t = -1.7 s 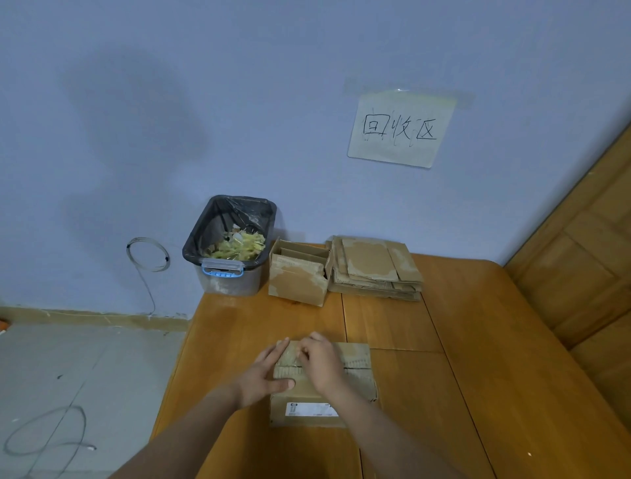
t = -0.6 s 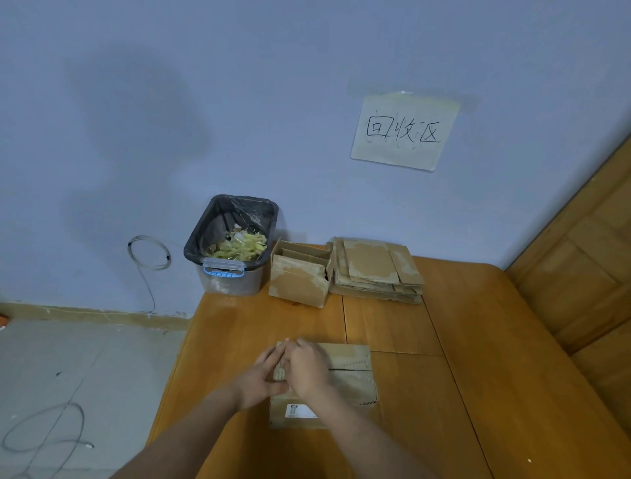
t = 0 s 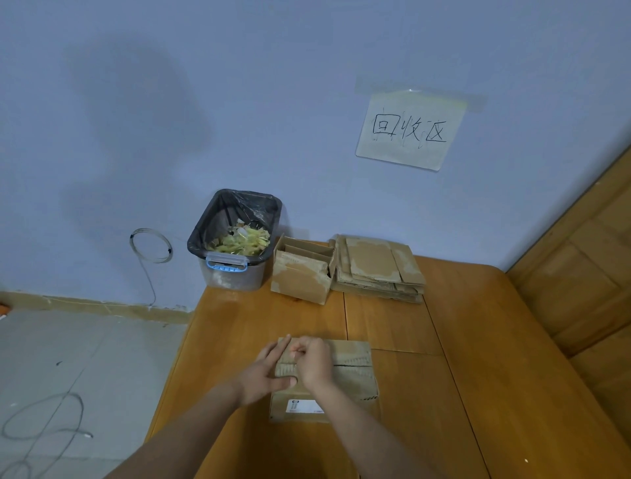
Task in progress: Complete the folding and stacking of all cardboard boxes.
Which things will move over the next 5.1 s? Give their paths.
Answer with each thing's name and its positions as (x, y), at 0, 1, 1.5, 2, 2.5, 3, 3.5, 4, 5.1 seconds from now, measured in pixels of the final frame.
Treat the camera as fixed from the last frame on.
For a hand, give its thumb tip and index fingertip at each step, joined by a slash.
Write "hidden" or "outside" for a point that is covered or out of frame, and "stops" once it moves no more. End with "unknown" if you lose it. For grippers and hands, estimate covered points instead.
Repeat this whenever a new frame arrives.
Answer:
left hand: (299, 379)/(287, 330) (297, 380)/(290, 333) (297, 381)/(290, 333) (297, 379)/(287, 332) (297, 380)/(289, 332) (296, 380)/(288, 333) (296, 380)/(288, 332) (295, 379)/(289, 333) (326, 395)/(306, 335)
right hand: (298, 351)/(287, 352) (294, 352)/(303, 343) (310, 353)/(306, 336) (284, 352)/(304, 335) (296, 350)/(303, 336) (316, 351)/(307, 335) (301, 391)/(290, 358) (324, 398)/(309, 362) (328, 366)/(315, 358)

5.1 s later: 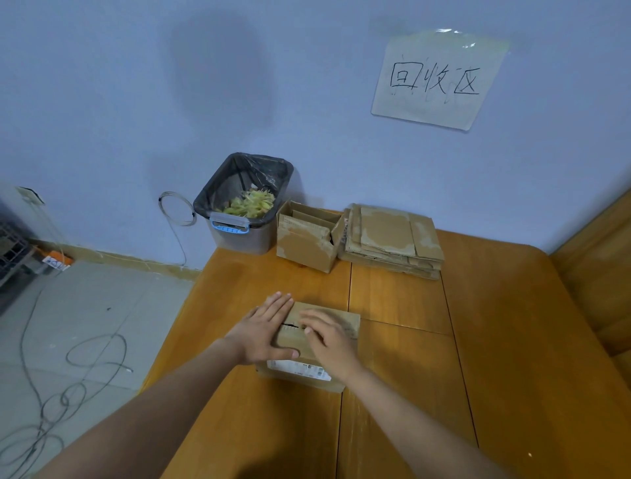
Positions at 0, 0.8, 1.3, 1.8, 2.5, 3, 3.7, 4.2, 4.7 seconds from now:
yellowish strip of packing tape: hidden (303, 325) hidden hidden hidden hidden hidden (341, 335) (347, 338)
left hand: (300, 355)/(292, 297) (301, 355)/(292, 296) (299, 353)/(291, 295) (299, 353)/(292, 295) (300, 353)/(292, 295) (316, 353)/(308, 298) stops
right hand: (305, 327)/(295, 319) (316, 332)/(310, 325) (304, 361)/(289, 329) (320, 359)/(305, 336) (318, 358)/(310, 336) (316, 365)/(302, 331) (349, 362)/(331, 337) (360, 364)/(352, 352) (327, 366)/(312, 333)

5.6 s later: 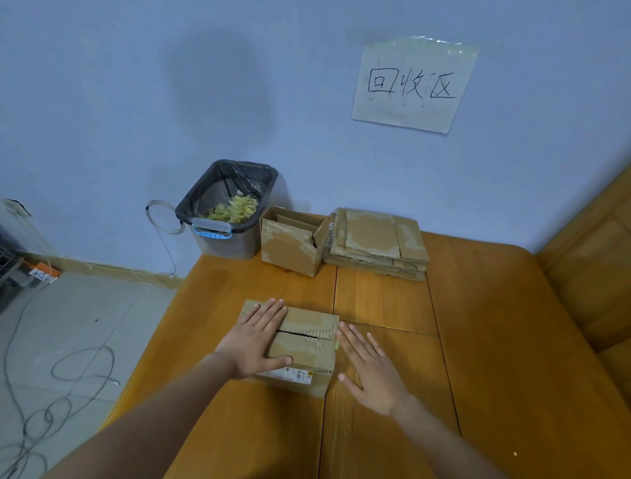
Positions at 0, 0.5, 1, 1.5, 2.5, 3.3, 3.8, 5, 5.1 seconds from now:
cardboard box with white shipping label: (287, 348) (282, 347) (264, 337) (275, 333) (269, 326) (255, 317) (240, 285) (240, 256) (240, 255)
yellowish strip of packing tape: (337, 345) (336, 342) hidden hidden (302, 316) (320, 296) (318, 278) (247, 187) (246, 184)
left hand: (293, 357)/(285, 301) (287, 362)/(279, 300) (266, 359)/(255, 295) (302, 339)/(297, 283) (280, 322)/(284, 272) (284, 329)/(288, 272) (271, 309)/(288, 260) (270, 271)/(276, 238) (270, 271)/(276, 238)
right hand: (337, 372)/(340, 330) (344, 367)/(343, 335) (288, 353)/(296, 307) (293, 333)/(307, 289) (299, 359)/(303, 322) (314, 303)/(320, 287) (315, 284)/(315, 279) (247, 186)/(248, 185) (244, 183)/(247, 182)

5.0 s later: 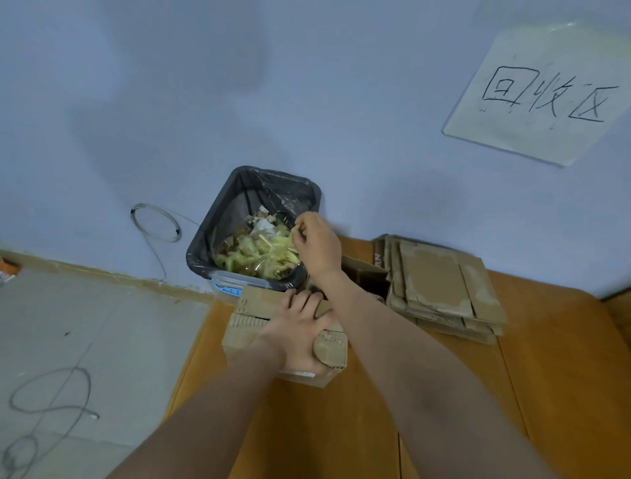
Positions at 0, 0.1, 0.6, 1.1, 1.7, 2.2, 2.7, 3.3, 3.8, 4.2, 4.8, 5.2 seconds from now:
cardboard box with white shipping label: (285, 336) (285, 335) (284, 335) (285, 337) (303, 402) (324, 455) outside outside outside (323, 456) (326, 451) (326, 470)
left hand: (333, 368)/(336, 307) (332, 368)/(336, 307) (333, 365)/(333, 307) (331, 367)/(340, 305) (358, 427)/(346, 340) (352, 437)/(337, 386) (330, 439)/(325, 407) outside/(325, 399) outside/(342, 405) outside/(325, 394) (310, 454)/(311, 388) (272, 441)/(289, 376)
right hand: (297, 229)/(297, 227) (292, 223)/(295, 222) (285, 241)/(282, 224) (316, 232)/(310, 224) (351, 343)/(343, 325) (365, 411)/(360, 376) (369, 444)/(362, 398) outside (357, 463)/(367, 409) (339, 436)/(359, 382) (354, 445)/(362, 387) (393, 449)/(404, 392)

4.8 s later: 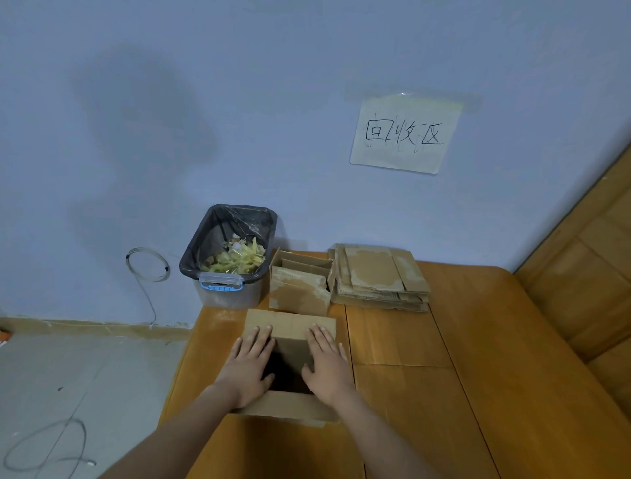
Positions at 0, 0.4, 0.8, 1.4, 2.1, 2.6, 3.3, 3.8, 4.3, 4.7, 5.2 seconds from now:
cardboard box with white shipping label: (287, 368) (285, 372) (284, 376) (283, 374) (278, 370) (285, 381) (306, 394) (301, 389) (316, 394) stops
left hand: (276, 371)/(274, 332) (248, 359)/(255, 317) (244, 366)/(246, 324) (272, 407)/(272, 316) (272, 375)/(282, 319) (280, 383)/(290, 324) (294, 363)/(286, 316) (290, 407)/(279, 361) (310, 415)/(303, 380) (303, 396)/(297, 380) (306, 395)/(299, 381)
right hand: (305, 361)/(308, 324) (327, 352)/(332, 318) (334, 358)/(340, 322) (301, 405)/(310, 325) (293, 365)/(295, 316) (301, 377)/(304, 319) (333, 357)/(340, 322) (318, 385)/(318, 347) (330, 395)/(335, 368) (329, 385)/(333, 370) (332, 383)/(335, 361)

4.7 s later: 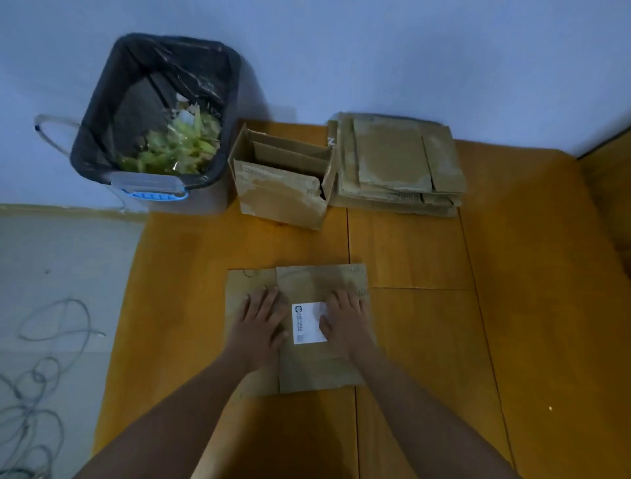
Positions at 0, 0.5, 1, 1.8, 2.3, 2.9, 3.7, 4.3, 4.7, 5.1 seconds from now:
cardboard box with white shipping label: (299, 329) (301, 327) (298, 325) (299, 330) (301, 343) (312, 344) (463, 315) outside outside outside
left hand: (287, 331)/(281, 306) (291, 328)/(284, 305) (288, 327)/(286, 298) (282, 339)/(274, 301) (261, 339)/(258, 328) (250, 329)/(255, 328) (385, 264)/(377, 246) unknown
right hand: (320, 314)/(326, 293) (324, 311)/(330, 282) (325, 309)/(332, 279) (334, 313)/(347, 281) (326, 344)/(345, 309) (348, 344)/(382, 305) (564, 318)/(606, 260) outside outside outside

